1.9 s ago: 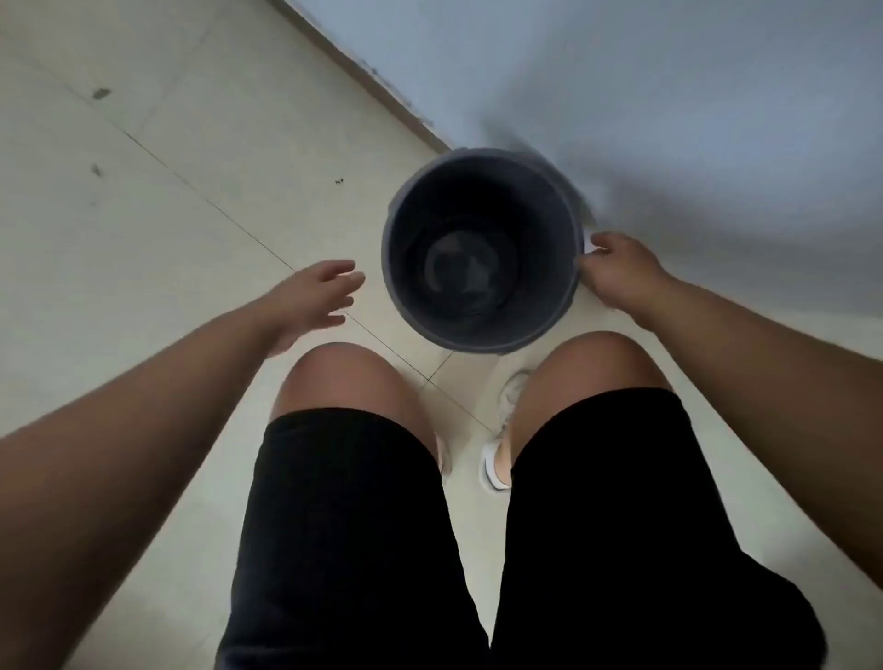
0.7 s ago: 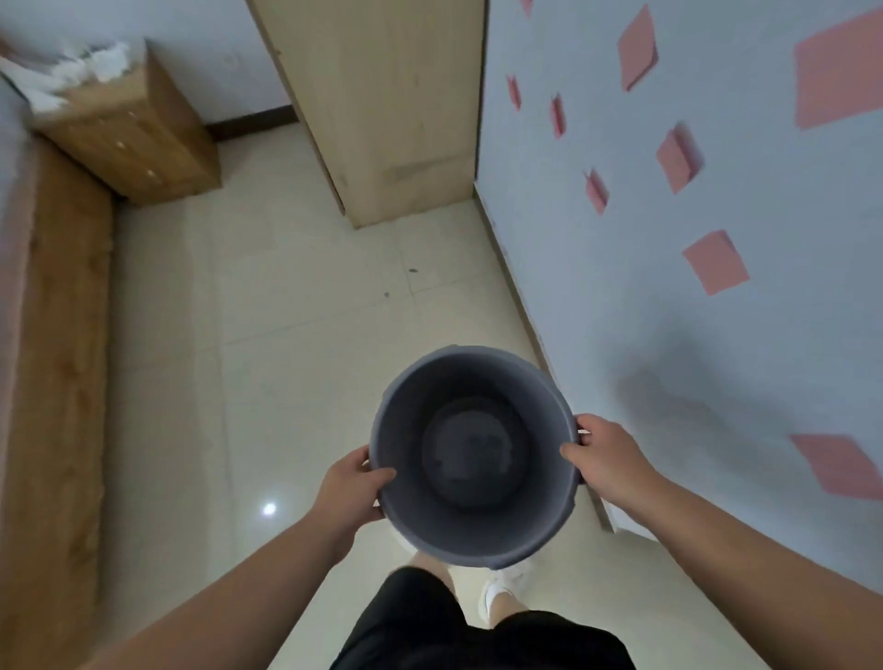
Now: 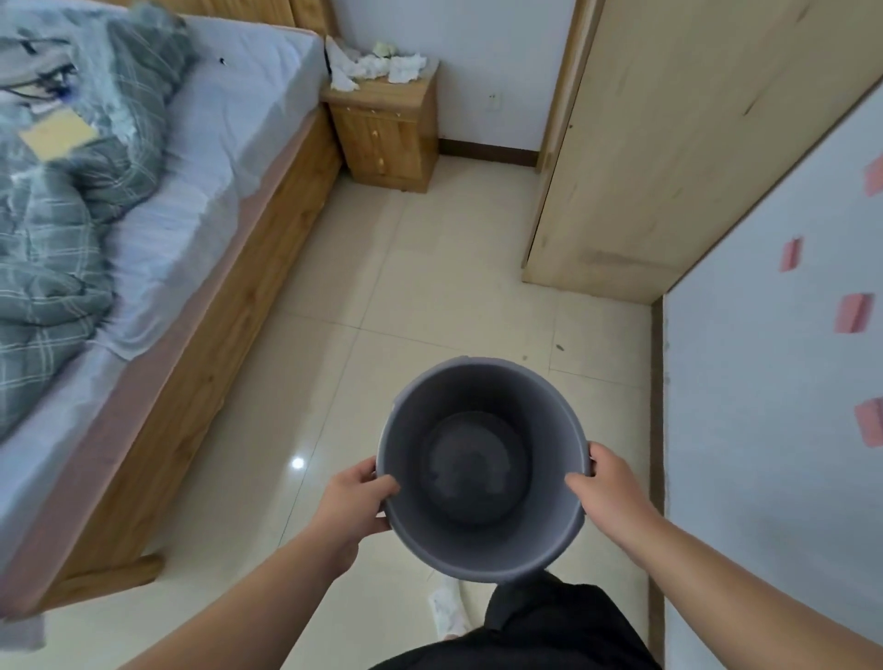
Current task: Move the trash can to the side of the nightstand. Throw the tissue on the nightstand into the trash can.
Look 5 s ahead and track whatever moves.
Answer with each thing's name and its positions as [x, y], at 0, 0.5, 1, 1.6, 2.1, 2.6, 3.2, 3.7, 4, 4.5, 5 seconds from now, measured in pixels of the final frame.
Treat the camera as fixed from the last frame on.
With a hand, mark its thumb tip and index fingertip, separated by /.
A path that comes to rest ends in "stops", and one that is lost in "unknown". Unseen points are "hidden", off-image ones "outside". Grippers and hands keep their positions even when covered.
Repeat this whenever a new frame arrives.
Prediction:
gray plastic trash can: [481, 468] [454, 298] [397, 180] [389, 86] [356, 49] [354, 102] [366, 169] stops
left hand: [392, 493]/[409, 477] [383, 329]/[392, 311] [338, 206]/[345, 194] [340, 105]/[345, 93] [315, 66]/[318, 55] [322, 116]/[324, 110] [340, 177]/[340, 176] [333, 126]/[335, 134] [318, 71]/[325, 75] [366, 51]/[369, 57] [406, 65]/[399, 66]
right hand: [566, 477]/[561, 467] [529, 294]/[521, 289] [459, 173]/[453, 169] [440, 84]/[435, 81] [399, 46]/[397, 42] [387, 99]/[389, 100] [394, 167]/[391, 167] [388, 113]/[387, 116] [396, 46]/[392, 50] [423, 30]/[423, 37] [424, 64]/[433, 58]

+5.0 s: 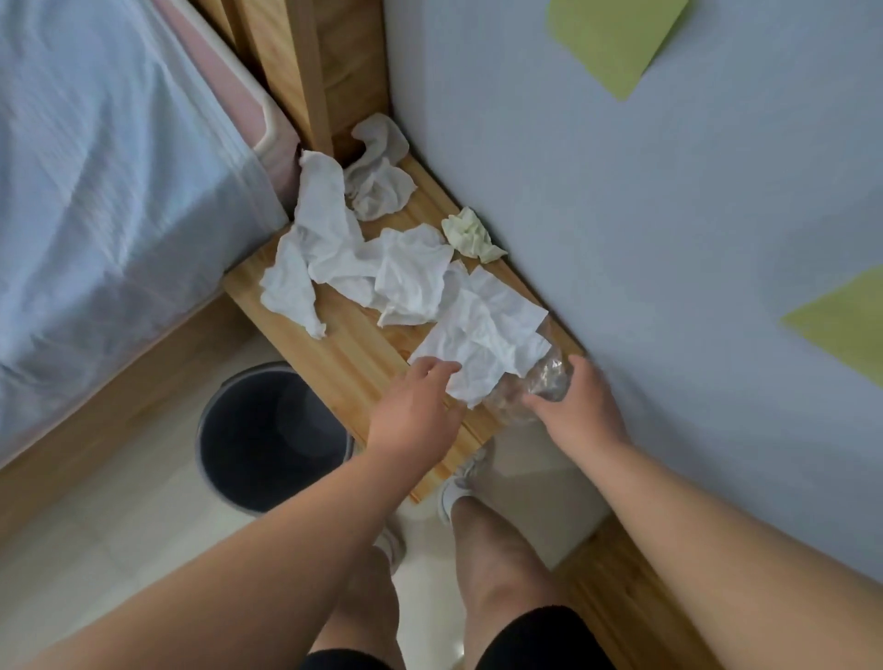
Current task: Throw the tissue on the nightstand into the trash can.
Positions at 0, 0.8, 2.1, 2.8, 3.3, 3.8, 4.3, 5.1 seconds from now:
clear plastic bag: [533, 385] [564, 365] [252, 445] hidden hidden hidden hidden hidden
flat white tissue: [473, 343] [450, 365] [264, 449] [303, 421] [303, 421] [303, 421] [303, 421] hidden
white tissue strip: hidden [416, 315] [416, 315] [416, 315] [362, 370] [248, 477] [265, 466] hidden
crumpled white tissue: [413, 272] [413, 272] [413, 272] [413, 272] [417, 267] [279, 458] [274, 433] hidden
left hand: [462, 397]/[456, 358] [397, 383]/[406, 376] [234, 495]/[238, 491] [383, 364]/[366, 314] [352, 392]/[358, 386] [238, 491]/[245, 488] [246, 467]/[244, 452] [309, 323]/[310, 301]
right hand: [521, 396]/[568, 358] [603, 368]/[602, 371] [295, 455]/[307, 427] [412, 322]/[413, 259] [433, 285]/[453, 314] [286, 449]/[290, 472] [288, 450]/[293, 436] [358, 295]/[362, 288]

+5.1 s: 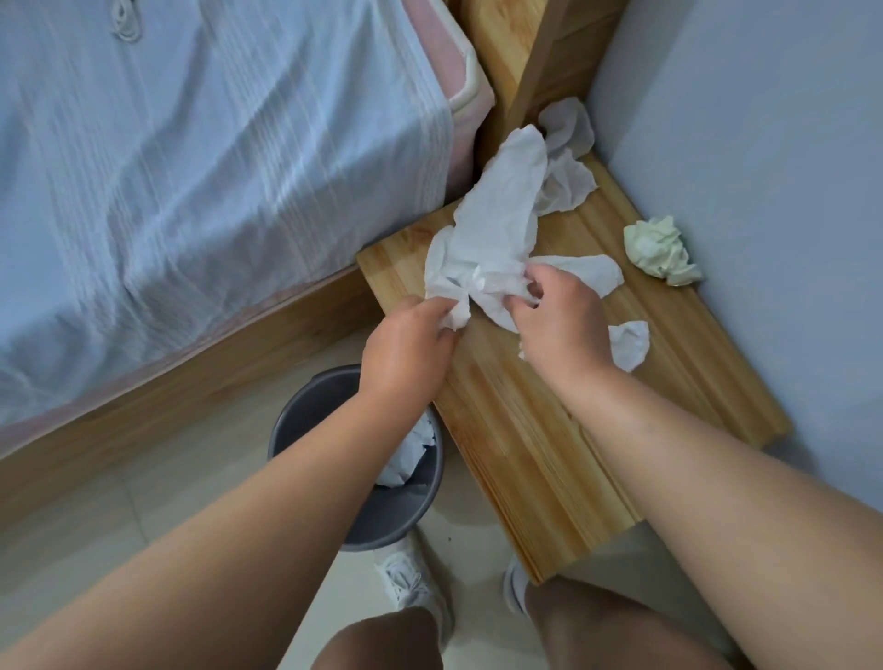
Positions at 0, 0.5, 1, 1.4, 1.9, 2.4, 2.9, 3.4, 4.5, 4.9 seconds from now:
white tissue piece: [447, 287] [342, 367] [310, 479] hidden hidden hidden hidden hidden hidden hidden
small white tissue scrap: [499, 283] [429, 306] [350, 468] hidden hidden hidden hidden hidden hidden hidden
narrow white tissue: hidden [449, 276] [449, 276] [449, 276] [481, 294] [477, 292] [294, 465] [345, 470] hidden hidden
wrinkled white tissue: [624, 345] [624, 345] [624, 345] [624, 345] [575, 366] [621, 330] [363, 405] [363, 440] hidden hidden
long white tissue: [502, 200] [502, 200] [502, 200] [502, 200] [502, 200] [502, 200] [502, 200] [502, 200] [546, 302] [351, 402]
triangular white tissue: [582, 273] [582, 273] [582, 273] [582, 273] [582, 273] [582, 273] [582, 273] [582, 273] [566, 377] [409, 429]
small crumpled white tissue: [564, 182] [564, 182] [564, 182] [564, 182] [564, 182] [564, 182] [564, 182] [564, 182] [582, 281] [576, 297]
left hand: [449, 318]/[453, 295] [332, 383]/[342, 372] [318, 487]/[314, 472] [421, 371]/[427, 369] [496, 318]/[511, 293] [450, 259]/[480, 259] [260, 448]/[278, 443] [309, 470]/[314, 455] [522, 319]/[532, 316] [324, 408]/[333, 400]
right hand: [514, 295]/[517, 289] [418, 316]/[423, 334] [364, 461]/[393, 431] [536, 355]/[534, 343] [591, 398]/[592, 349] [611, 347]/[624, 387] [362, 424]/[371, 449] [367, 454]/[379, 424] [590, 393]/[581, 397] [441, 443]/[436, 449]

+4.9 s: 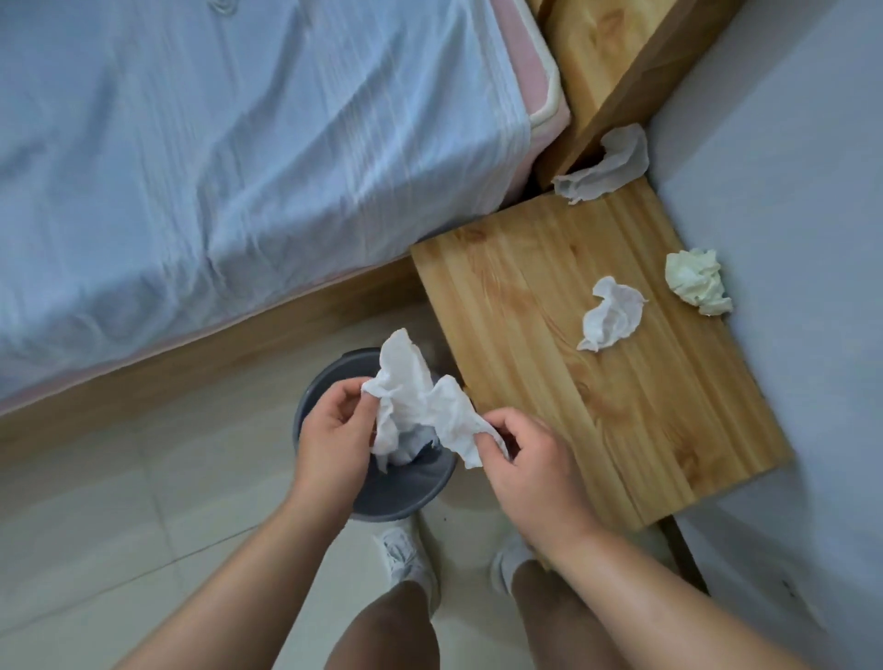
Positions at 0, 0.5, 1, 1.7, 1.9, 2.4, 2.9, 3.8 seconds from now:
long white tissue: [400, 387] [330, 468] hidden hidden hidden hidden hidden hidden
triangular white tissue: [459, 420] [389, 434] [432, 417] hidden hidden hidden hidden hidden
curled white tissue: [610, 166] [610, 166] [610, 166] [627, 157] [618, 176] [522, 345] [331, 450] hidden
small crumpled white tissue: [611, 314] [611, 314] [611, 314] [611, 314] [627, 315] [545, 400] [398, 442] hidden
pale green tissue ball: [698, 280] [698, 280] [698, 280] [675, 275] [656, 297] [555, 394] [426, 431] hidden
left hand: [374, 389]/[384, 384] [313, 470]/[327, 464] [427, 355]/[435, 363] [617, 213]/[633, 162] [593, 225]/[602, 201] [492, 350]/[502, 340] [332, 463]/[340, 459] [334, 476]/[325, 462]
right hand: [481, 435]/[478, 440] [403, 444]/[422, 428] [482, 393]/[491, 397] [607, 316]/[667, 258] [629, 318]/[645, 298] [557, 397]/[545, 387] [395, 428]/[400, 425] [441, 456]/[450, 439]

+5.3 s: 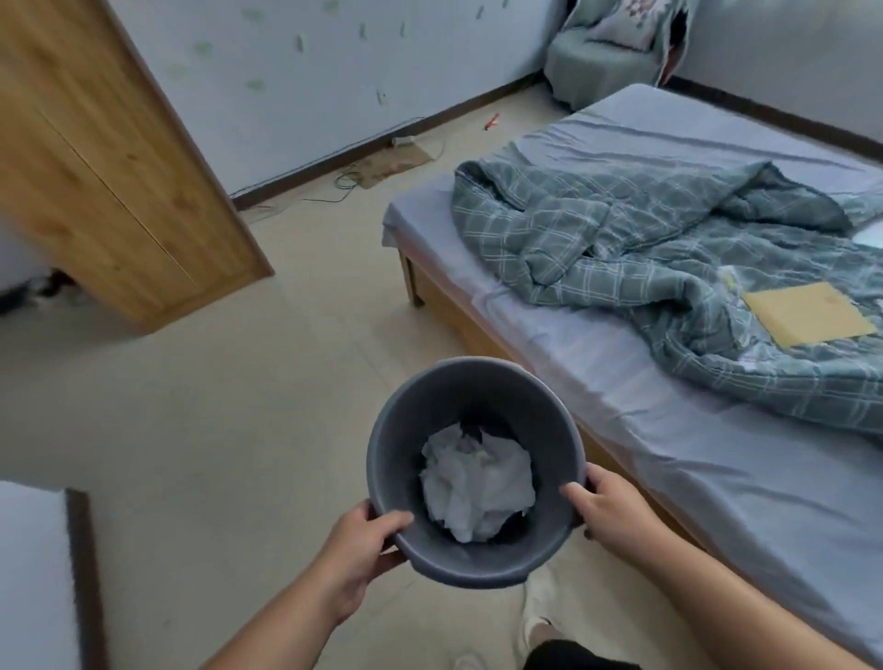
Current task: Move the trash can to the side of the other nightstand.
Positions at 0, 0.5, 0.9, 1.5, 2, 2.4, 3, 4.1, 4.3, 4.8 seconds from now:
gray plastic trash can: [476, 471] [396, 297] [338, 254] [304, 158] [278, 103] [313, 55] [410, 25] outside outside outside
left hand: [408, 521]/[409, 505] [349, 345]/[345, 328] [293, 290]/[298, 280] [265, 172]/[267, 162] [246, 114]/[247, 105] [281, 56]/[285, 46] [381, 26]/[388, 21] outside outside outside
right hand: [563, 488]/[556, 498] [458, 284]/[464, 300] [387, 236]/[390, 244] [347, 153]/[350, 160] [317, 100]/[318, 106] [342, 58]/[342, 64] [429, 24]/[430, 36] outside/[551, 3] outside outside

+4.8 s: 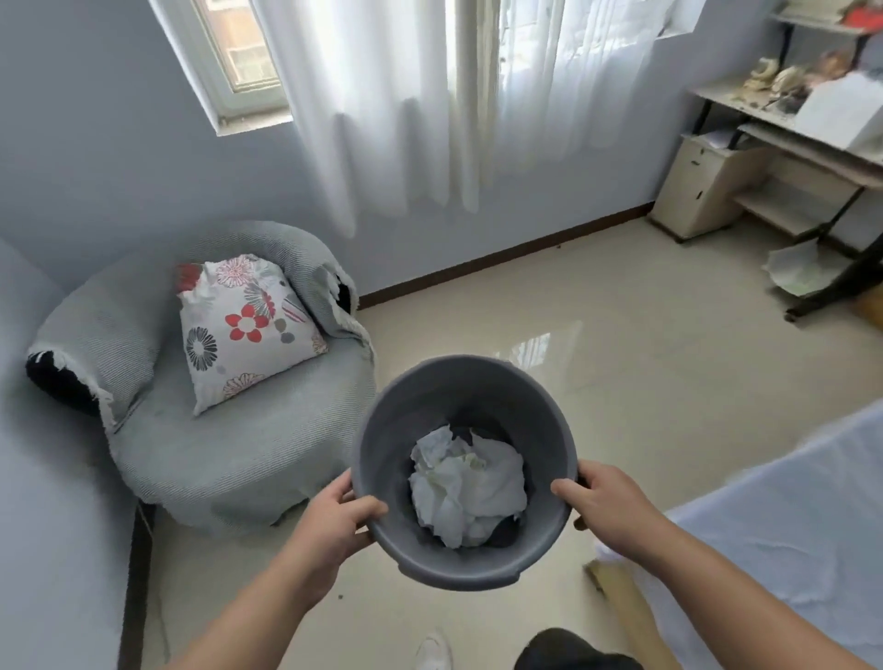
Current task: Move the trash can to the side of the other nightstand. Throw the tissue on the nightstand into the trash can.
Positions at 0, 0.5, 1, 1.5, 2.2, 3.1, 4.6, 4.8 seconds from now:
gray plastic trash can: [464, 471] [581, 318] [672, 236] [816, 199] outside outside outside outside
left hand: [382, 520]/[389, 476] [522, 308]/[536, 289] [622, 217]/[636, 205] [768, 170]/[787, 164] outside outside outside outside
right hand: [557, 487]/[563, 503] [648, 338]/[646, 351] [729, 251]/[733, 257] [871, 209]/[875, 224] outside outside outside outside

